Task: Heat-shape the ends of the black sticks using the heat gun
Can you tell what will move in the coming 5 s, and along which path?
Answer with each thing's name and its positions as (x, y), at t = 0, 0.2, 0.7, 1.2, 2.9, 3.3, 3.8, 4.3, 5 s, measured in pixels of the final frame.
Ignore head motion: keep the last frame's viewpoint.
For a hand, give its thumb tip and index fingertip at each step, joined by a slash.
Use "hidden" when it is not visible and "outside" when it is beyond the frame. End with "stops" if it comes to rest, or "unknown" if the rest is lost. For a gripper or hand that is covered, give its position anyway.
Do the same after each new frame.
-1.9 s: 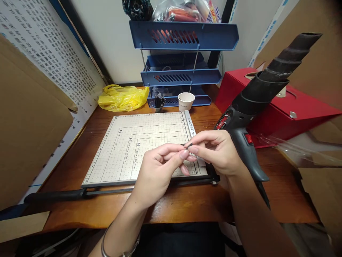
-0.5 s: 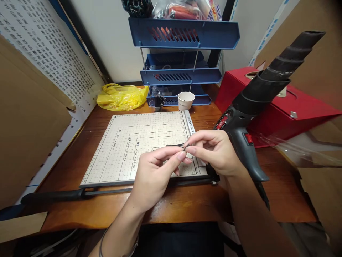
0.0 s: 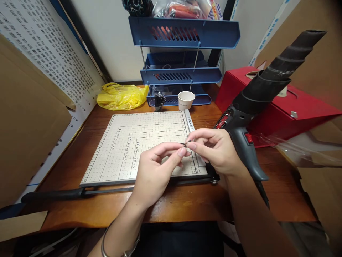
left hand: (187, 149)/(190, 149) (185, 147)/(186, 147) (187, 149)/(184, 153) (186, 148)/(183, 150) (174, 147)/(174, 143) (197, 164)/(185, 142) (203, 161)/(192, 141) (193, 165)/(182, 143) (196, 168)/(183, 146)
right hand: (185, 144)/(185, 145) (184, 142)/(184, 142) (210, 113)/(201, 120) (197, 127)/(197, 117) unknown

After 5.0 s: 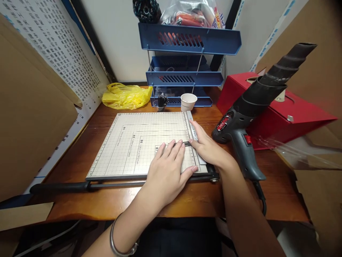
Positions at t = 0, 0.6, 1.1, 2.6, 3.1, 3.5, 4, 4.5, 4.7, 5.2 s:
bunch of thin black sticks: (186, 143) (186, 144) (187, 144) (181, 144) stops
right hand: (190, 139)/(188, 120) (190, 137)/(189, 119) (190, 140)/(189, 119) (191, 135)/(189, 119) (191, 136)/(190, 119) (189, 144)/(189, 120) (190, 139)/(189, 119) (185, 146)/(184, 142) stops

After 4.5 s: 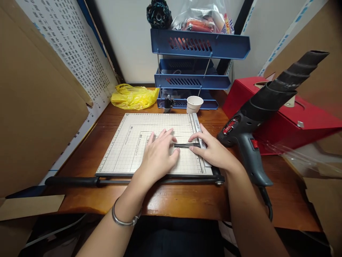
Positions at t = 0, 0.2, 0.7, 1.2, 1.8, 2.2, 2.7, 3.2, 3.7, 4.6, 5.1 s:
bunch of thin black sticks: (183, 146) (183, 146) (186, 146) (190, 146) (191, 146) (192, 145) (189, 146) (191, 145) (190, 146) (182, 146) (182, 146)
left hand: (176, 149)/(177, 145) (175, 147)/(176, 147) (189, 159)/(182, 141) (198, 167)/(185, 144) (198, 169)/(186, 144) (197, 169)/(186, 145) (197, 169)/(187, 144) (197, 169)/(186, 144) (199, 170)/(187, 145) (185, 161)/(173, 142) (185, 162)/(174, 142)
right hand: (191, 148)/(190, 144) (191, 148)/(191, 145) (191, 148)/(191, 145) (196, 137)/(193, 136) (226, 128)/(223, 123) (282, 135)/(281, 135) (194, 142)/(205, 124) (197, 132)/(201, 119) (194, 140)/(195, 122) (191, 139)/(195, 122) (192, 137)/(195, 122)

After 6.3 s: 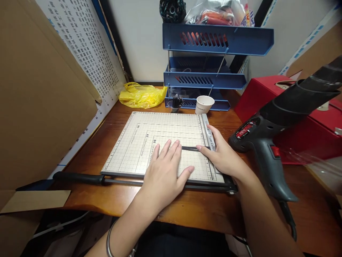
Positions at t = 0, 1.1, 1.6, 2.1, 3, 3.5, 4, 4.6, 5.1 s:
bunch of thin black sticks: (188, 148) (189, 149) (189, 149) (189, 149) (195, 149) (201, 149) stops
left hand: (192, 167)/(182, 145) (192, 167)/(181, 145) (191, 167)/(181, 145) (191, 167)/(181, 147) (210, 175)/(194, 149) (211, 177)/(197, 149) (217, 182)/(200, 150) stops
right hand: (197, 144)/(206, 125) (197, 143)/(205, 124) (198, 144)/(204, 124) (198, 144)/(204, 124) (198, 142)/(204, 126) (208, 134)/(213, 124) (205, 150)/(207, 123) (209, 153)/(210, 124) (205, 150)/(208, 124)

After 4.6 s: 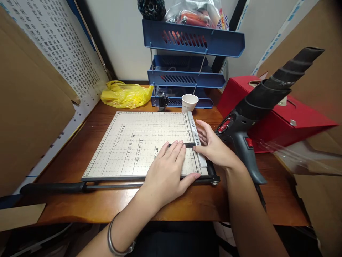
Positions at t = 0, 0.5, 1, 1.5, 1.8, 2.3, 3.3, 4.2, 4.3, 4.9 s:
right hand: (194, 149)/(194, 121) (191, 147)/(193, 121) (190, 145)/(194, 122) (189, 144)/(195, 121) (189, 147)/(194, 121) (193, 142)/(196, 121) (194, 145)/(192, 149) (202, 140)/(199, 143) (198, 143)/(195, 145) (201, 141)/(198, 128)

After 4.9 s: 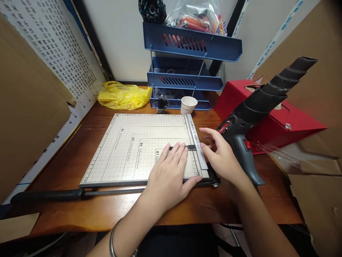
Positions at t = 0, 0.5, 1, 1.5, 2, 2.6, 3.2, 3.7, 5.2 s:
bunch of thin black sticks: (189, 147) (192, 147) (194, 147) (193, 147) (192, 147) (192, 146) (193, 147) (180, 147) (190, 146)
left hand: (202, 178)/(188, 149) (206, 170)/(191, 146) (201, 161)/(193, 142) (193, 148)/(190, 147) (194, 151)/(189, 144) (202, 165)/(189, 146) (203, 165)/(191, 144) (171, 149)/(172, 144) (200, 168)/(187, 146)
right hand: (202, 143)/(198, 130) (198, 140)/(199, 130) (200, 140)/(202, 130) (202, 140)/(202, 131) (202, 139)/(202, 131) (202, 140)/(203, 131) (200, 141)/(200, 133) (189, 151)/(186, 143) (194, 150)/(192, 146)

